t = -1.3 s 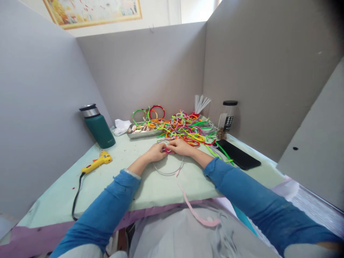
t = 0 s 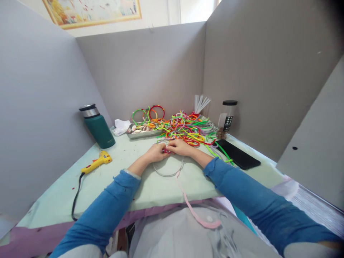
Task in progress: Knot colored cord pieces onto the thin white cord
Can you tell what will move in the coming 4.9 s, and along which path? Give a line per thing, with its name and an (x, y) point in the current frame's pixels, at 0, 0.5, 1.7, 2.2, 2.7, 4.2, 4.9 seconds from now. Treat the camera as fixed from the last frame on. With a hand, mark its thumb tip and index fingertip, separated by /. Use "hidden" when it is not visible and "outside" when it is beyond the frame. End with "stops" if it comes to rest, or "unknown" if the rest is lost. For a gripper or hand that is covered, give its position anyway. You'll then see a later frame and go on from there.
short bright pink cord piece: (166, 151) (166, 150) (169, 149) (168, 148) (168, 149) (168, 148) (168, 144)
left hand: (169, 154)/(166, 153) (167, 153)/(166, 152) (169, 149)/(166, 155) (167, 147)/(164, 154) (167, 147)/(164, 153) (168, 148)/(166, 149) (166, 140)/(165, 141)
right hand: (167, 148)/(171, 153) (168, 148)/(172, 152) (167, 145)/(173, 152) (166, 147)/(171, 151) (166, 147)/(170, 151) (167, 144)/(173, 151) (168, 141)/(168, 150)

